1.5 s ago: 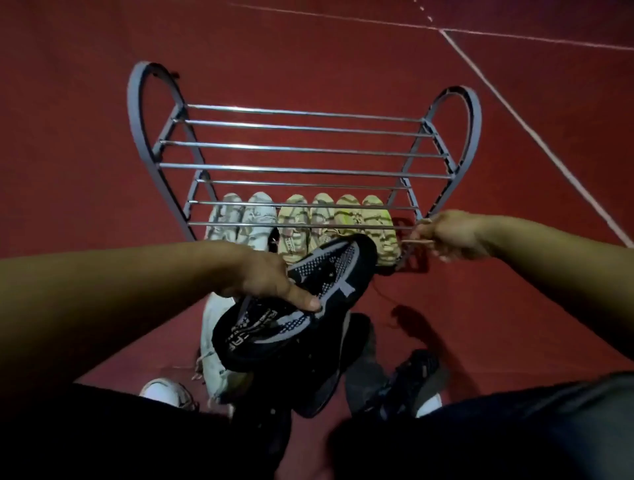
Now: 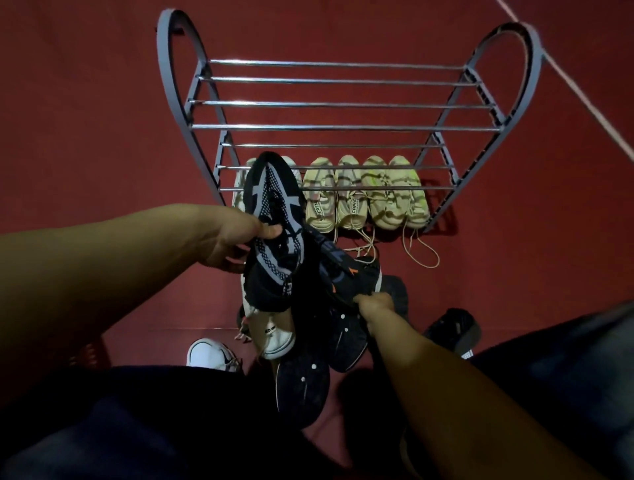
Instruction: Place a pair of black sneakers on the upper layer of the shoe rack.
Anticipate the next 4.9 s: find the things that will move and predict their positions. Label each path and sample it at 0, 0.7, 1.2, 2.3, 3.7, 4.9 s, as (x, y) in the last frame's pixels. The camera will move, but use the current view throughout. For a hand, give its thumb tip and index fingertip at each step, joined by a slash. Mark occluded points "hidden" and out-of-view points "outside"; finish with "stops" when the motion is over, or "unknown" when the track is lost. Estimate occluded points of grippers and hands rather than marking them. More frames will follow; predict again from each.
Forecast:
black sneaker with gray mesh pattern: (272, 230) (299, 217) (295, 207) (286, 237) (303, 234) (314, 219)
black sneaker with gray mesh pattern: (393, 297) (393, 297) (393, 297) (393, 297) (393, 297) (404, 305)
black and green sneaker: (301, 381) (298, 382) (303, 356) (355, 302) (384, 286) (378, 322)
black sneaker with blue-gray lettering and orange marks: (335, 269) (352, 271) (352, 271) (352, 271) hidden hidden
left hand: (286, 234)/(278, 243) (308, 221)/(303, 230) (307, 206)/(301, 215) (295, 239)/(289, 243) (313, 235)/(302, 240) (328, 217)/(322, 222)
right hand: (352, 298)/(360, 301) (306, 368)/(325, 365) (298, 355)/(315, 356) (391, 315)/(394, 313) (347, 316)/(343, 316) (399, 300)/(412, 308)

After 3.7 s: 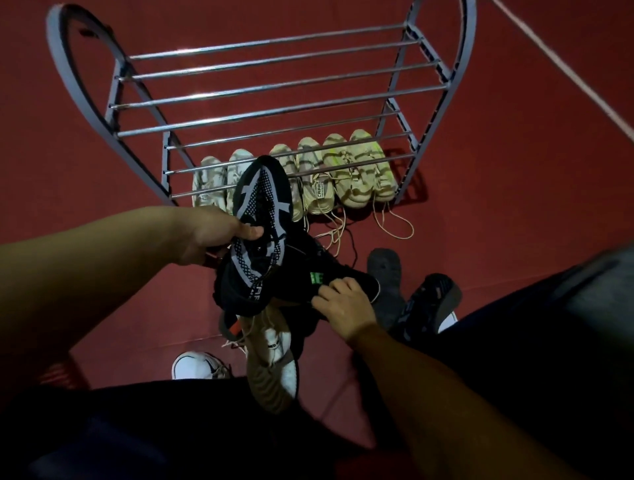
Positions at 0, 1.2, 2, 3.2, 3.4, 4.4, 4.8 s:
black sneaker with gray mesh pattern: (258, 233) (261, 215) (246, 206) (221, 200) (224, 227) (192, 169) (192, 170)
black sneaker with gray mesh pattern: (385, 284) (380, 283) (295, 236) (318, 198) (288, 211) (242, 155) (227, 148)
left hand: (267, 232)/(260, 238) (278, 211)/(274, 217) (245, 188)/(269, 212) (212, 209)/(209, 187) (219, 232)/(233, 233) (179, 202)/(210, 206) (203, 201)/(207, 202)
right hand: (325, 304)/(321, 305) (376, 279)/(391, 284) (308, 231)/(307, 225) (323, 226)/(322, 214) (289, 235)/(302, 222) (277, 172)/(266, 183) (248, 189)/(262, 182)

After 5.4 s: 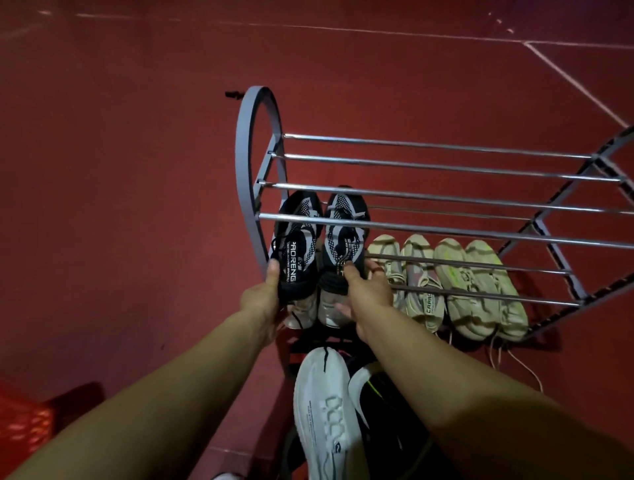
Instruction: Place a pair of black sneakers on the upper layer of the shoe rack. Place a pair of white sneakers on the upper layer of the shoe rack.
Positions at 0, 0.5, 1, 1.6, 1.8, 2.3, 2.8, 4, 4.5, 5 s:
black sneaker with gray mesh pattern: (343, 240) (356, 243) stops
white sneaker: (330, 418) (329, 424) (327, 385) (324, 329) (326, 351) (295, 371) (299, 348) (323, 347) (325, 368) (327, 366)
white sneaker: outside outside outside outside outside outside outside (474, 449) (440, 451) (428, 454)
left hand: (278, 259)/(287, 285) (325, 402)/(287, 395) (311, 381)/(311, 376) (357, 427)/(357, 404) (344, 465)/(341, 420) (305, 463)/(311, 444) (288, 416)/(298, 407) (319, 411)/(332, 385) (319, 443)/(343, 404) (342, 429)/(361, 408)
right hand: (350, 262)/(366, 259) (378, 405)/(374, 402) (336, 421)/(344, 414) (369, 378)/(348, 370) (409, 390)/(381, 408) outside outside (485, 351)/(470, 366) (456, 374)/(444, 388) (436, 401)/(437, 392)

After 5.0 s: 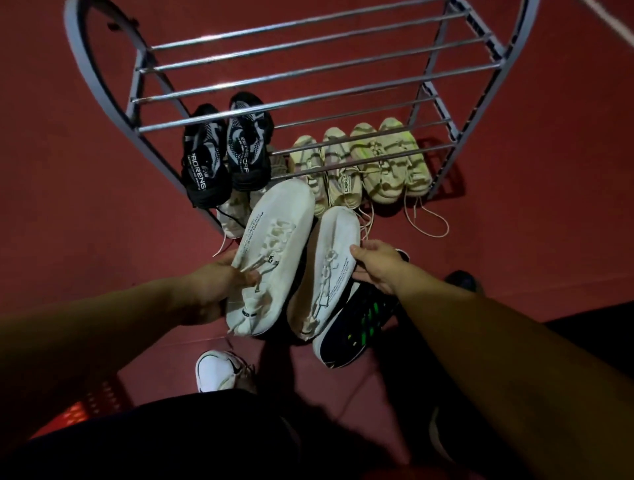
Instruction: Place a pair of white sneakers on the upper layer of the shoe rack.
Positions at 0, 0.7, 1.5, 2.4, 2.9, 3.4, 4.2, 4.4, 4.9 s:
white sneaker: (270, 255) (282, 262) (245, 216) (266, 198) (282, 254) (299, 186) (287, 126) (285, 130) (293, 123)
white sneaker: (325, 272) (329, 269) (339, 235) (347, 198) (328, 236) (345, 166) (338, 126) (330, 126) (336, 123)
left hand: (264, 276)/(275, 259) (274, 291)/(282, 270) (245, 238)/(253, 232) (248, 221)/(272, 218) (275, 263)/(278, 258) (295, 182)/(293, 180) (293, 129)/(269, 127) (298, 178)/(282, 132) (318, 161)/(296, 122)
right hand: (350, 249)/(356, 247) (352, 248)/(355, 247) (358, 220)/(366, 223) (370, 156)/(361, 172) (313, 201)/(331, 203) (332, 151)/(351, 147) (352, 122)/(355, 126) (343, 124)/(343, 124) (347, 134)/(351, 116)

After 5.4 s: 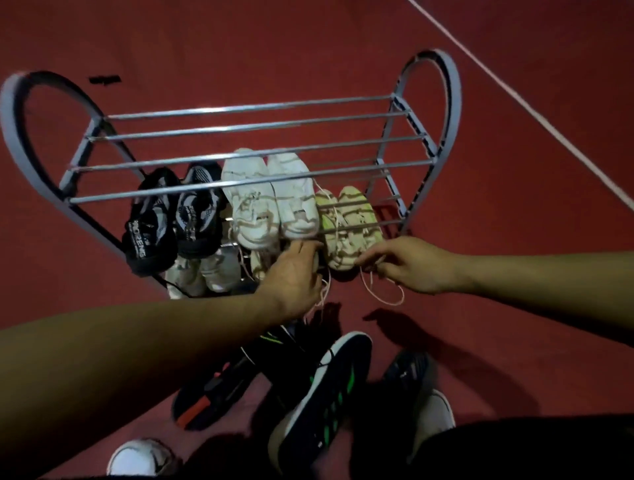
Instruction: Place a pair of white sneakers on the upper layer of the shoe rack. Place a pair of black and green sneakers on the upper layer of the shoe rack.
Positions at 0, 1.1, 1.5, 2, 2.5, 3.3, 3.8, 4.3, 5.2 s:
black and green sneaker: (325, 401) (309, 366) (269, 358) (335, 339) (362, 308) (341, 283) (392, 285) (378, 197) (377, 185)
black and green sneaker: (277, 356) (277, 356) (284, 362) (290, 369) (236, 336) (241, 319) (313, 302) (341, 200) (339, 193)
black sneaker with blue-gray lettering and orange marks: (404, 386) (376, 357) (371, 375) stops
left hand: (317, 269)/(319, 241) (290, 376)/(293, 367) (257, 372)/(249, 366) (274, 335)/(257, 334) (190, 287)/(175, 290) (264, 371)/(264, 366) (319, 334)/(312, 324) (353, 229)/(347, 234) unknown
right hand: (378, 261)/(354, 260) (406, 325)/(407, 315) (289, 343)/(283, 350) (357, 355)/(349, 331) (376, 323)/(368, 292) (358, 316)/(340, 310) (409, 290)/(392, 282) (390, 212)/(389, 220) (400, 203)/(386, 222)

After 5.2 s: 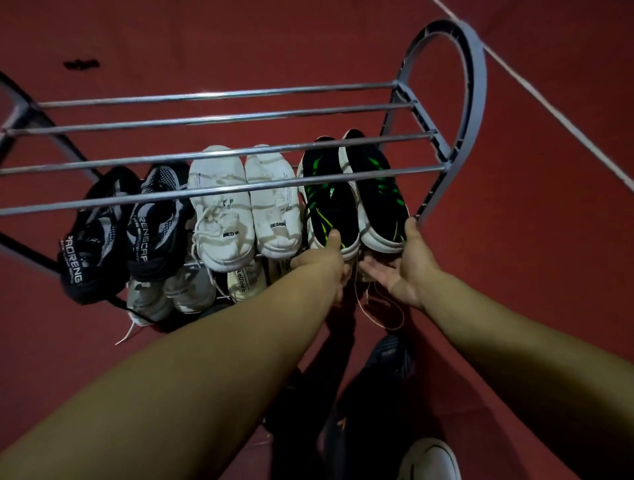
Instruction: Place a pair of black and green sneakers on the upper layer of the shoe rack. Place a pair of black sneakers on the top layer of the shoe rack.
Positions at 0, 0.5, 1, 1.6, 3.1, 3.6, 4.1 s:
black sneaker with blue-gray lettering and orange marks: (214, 352) (214, 352) (227, 381) (230, 375) (262, 388) (248, 386) (211, 429)
black sneaker with blue-gray lettering and orange marks: (376, 391) (376, 391) hidden hidden (377, 376) (370, 393) (354, 336)
right hand: (402, 218)/(385, 238) (335, 311)/(330, 315) (247, 363)/(254, 348) (254, 360)/(259, 358) (354, 370)/(370, 397) (389, 367)/(373, 352) (367, 363)/(375, 344)

